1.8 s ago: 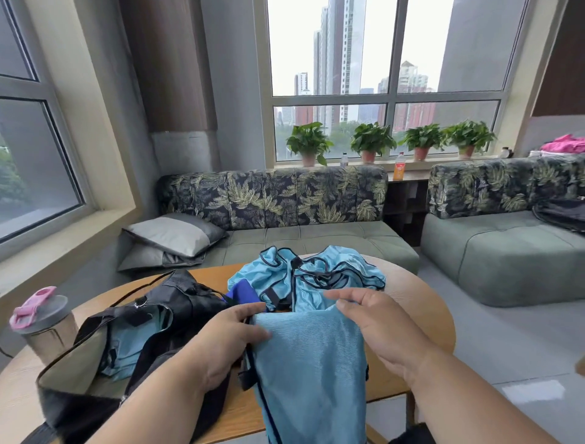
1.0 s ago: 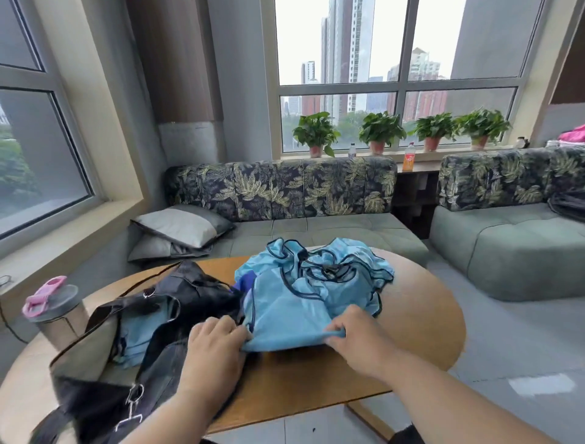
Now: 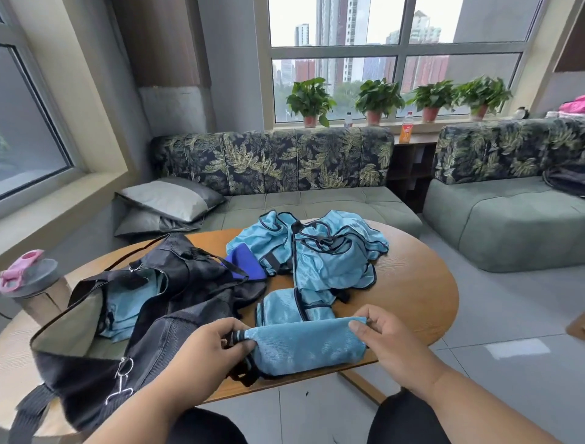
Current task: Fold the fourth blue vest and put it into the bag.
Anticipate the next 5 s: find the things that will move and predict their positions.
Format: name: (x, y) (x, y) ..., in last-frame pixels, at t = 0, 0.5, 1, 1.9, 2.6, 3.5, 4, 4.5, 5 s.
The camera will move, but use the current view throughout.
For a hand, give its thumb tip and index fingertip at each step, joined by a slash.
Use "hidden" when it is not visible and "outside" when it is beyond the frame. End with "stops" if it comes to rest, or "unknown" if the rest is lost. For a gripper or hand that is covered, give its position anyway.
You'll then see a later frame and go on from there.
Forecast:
light blue vest with black trim: (300, 339) (299, 325) (303, 330) (293, 302) (286, 272) (307, 332) (292, 275) (271, 341) (275, 348)
left hand: (252, 343)/(251, 345) (265, 295)/(257, 277) (284, 352)/(273, 314) (285, 332)/(266, 318) (228, 325)/(233, 321) (284, 343)/(273, 314) (265, 315)/(262, 290) (270, 358)/(280, 332) (248, 347)/(265, 341)
right hand: (348, 322)/(349, 333) (331, 296)/(337, 292) (320, 336)/(329, 338) (301, 256)/(297, 255) (313, 260)/(298, 252) (327, 342)/(326, 333) (311, 252)/(300, 243) (294, 328)/(278, 316) (293, 346)/(293, 318)

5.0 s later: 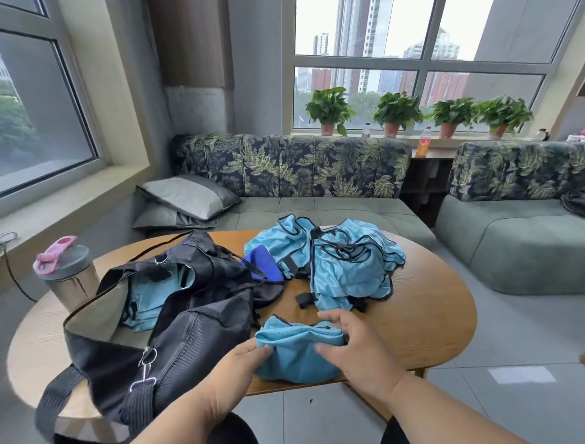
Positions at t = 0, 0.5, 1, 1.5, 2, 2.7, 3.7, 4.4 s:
light blue vest with black trim: (298, 350) (298, 351) (302, 348) (314, 353) (304, 341) (186, 315) (141, 306) (189, 274)
black duffel bag: (165, 328) (165, 328) (165, 328) (165, 328) (165, 328) (165, 328) (200, 338) (219, 311)
left hand: (271, 346)/(288, 342) (267, 335)/(265, 354) (270, 339)/(260, 323) (289, 328)/(268, 328) (279, 321)/(280, 316) (192, 304)/(192, 307) (159, 293)/(167, 298) (213, 253)/(215, 255)
right hand: (317, 349)/(317, 322) (322, 356)/(333, 361) (317, 344)/(335, 354) (318, 352)/(329, 351) (315, 337)/(312, 329) (231, 311)/(222, 299) (215, 283)/(208, 287) (227, 252)/(220, 253)

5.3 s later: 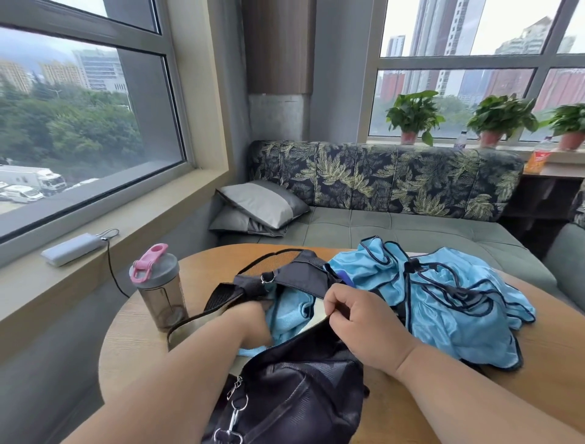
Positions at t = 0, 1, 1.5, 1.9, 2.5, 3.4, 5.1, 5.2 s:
light blue vest with black trim: (285, 319) (269, 329) (257, 385) stops
black duffel bag: (283, 362) (277, 366) (290, 369) (300, 366) (295, 365) (294, 360) (212, 340) (214, 342)
left hand: (269, 335)/(265, 318) (241, 333)/(230, 319) (274, 312)/(274, 279) (261, 296)/(266, 291) (247, 293)/(247, 296) (175, 351)/(175, 362) (197, 370)/(203, 376) (199, 366)/(204, 375)
right hand: (338, 311)/(331, 315) (340, 313)/(332, 313) (346, 314)/(338, 314) (330, 342)/(302, 319) (292, 408)/(293, 399) (330, 251)/(325, 257) (211, 328)/(205, 316) (214, 327)/(206, 315)

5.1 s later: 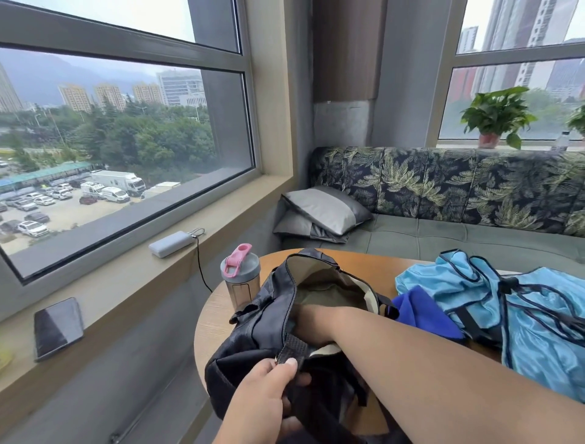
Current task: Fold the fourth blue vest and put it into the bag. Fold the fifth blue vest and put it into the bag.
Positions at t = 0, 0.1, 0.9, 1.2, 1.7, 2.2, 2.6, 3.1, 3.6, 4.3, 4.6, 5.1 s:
light blue vest with black trim: (548, 343) (548, 343) (548, 343) (548, 343) (548, 343) (548, 343) (548, 343) (548, 343) (556, 369) (503, 392) (487, 406) (467, 423)
black duffel bag: (288, 339) (290, 341) (291, 342) (294, 344) (295, 342) (303, 337) (280, 337) (279, 332) stops
left hand: (295, 366)/(300, 372) (296, 363)/(300, 371) (302, 365)/(307, 376) (284, 363)/(276, 360) (281, 366)/(233, 358) (296, 355)/(255, 332) (420, 357)/(411, 328) (521, 383)/(509, 356) (549, 372)/(545, 378) (493, 362)/(504, 356) (484, 362)/(493, 355) (464, 384)/(421, 346)
right hand: (293, 327)/(285, 316) (297, 327)/(288, 315) (329, 333)/(330, 333) (351, 341)/(342, 325) (380, 351)/(364, 341) (443, 358)/(421, 335) (519, 393)/(508, 379) outside outside outside outside (584, 431)/outside

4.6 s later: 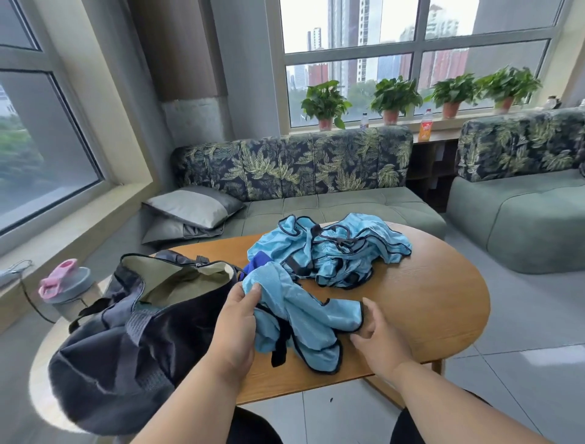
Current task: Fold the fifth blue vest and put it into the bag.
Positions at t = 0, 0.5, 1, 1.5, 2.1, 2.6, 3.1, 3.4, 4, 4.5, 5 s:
light blue vest with black trim: (302, 319) (299, 335) (311, 326) (302, 289) (301, 285) (289, 308) (296, 322) (307, 333) (303, 333) (296, 318) (295, 317)
left hand: (258, 285)/(267, 279) (262, 307)/(236, 292) (295, 320)/(299, 299) (270, 290)/(275, 289) (209, 296)/(211, 283) (175, 263)/(158, 260) (258, 242)/(255, 235) (277, 225)/(300, 238) (259, 252)/(259, 240) (235, 225)/(238, 220) (266, 214)/(268, 233)
right hand: (351, 336)/(360, 301) (350, 309)/(361, 306) (352, 253)/(350, 250) (356, 170)/(353, 168) (414, 152)/(411, 126) (393, 168)/(384, 144) (296, 224)/(282, 200) (299, 243)/(266, 221) (299, 235)/(272, 237) (265, 229)/(268, 232) (270, 226)/(278, 231)

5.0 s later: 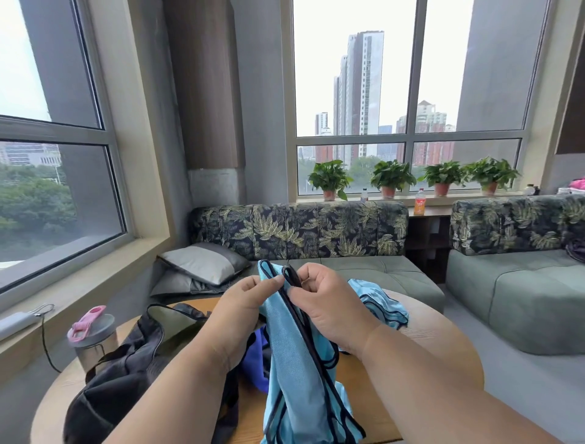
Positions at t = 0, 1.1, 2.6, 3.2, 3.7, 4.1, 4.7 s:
light blue vest with black trim: (302, 366) (295, 369) (296, 285) (302, 297) (285, 335) (275, 339) (274, 371)
left hand: (285, 278)/(284, 293) (276, 290)/(278, 281) (257, 172)/(277, 183) (249, 156)/(277, 159) (247, 187)/(270, 194) (254, 198)/(276, 201) (248, 215)/(267, 215)
right hand: (286, 287)/(292, 292) (296, 295)/(289, 284) (309, 160)/(303, 172) (310, 130)/(306, 149) (306, 275)/(310, 271) (307, 299)/(310, 298) (303, 346)/(328, 358)

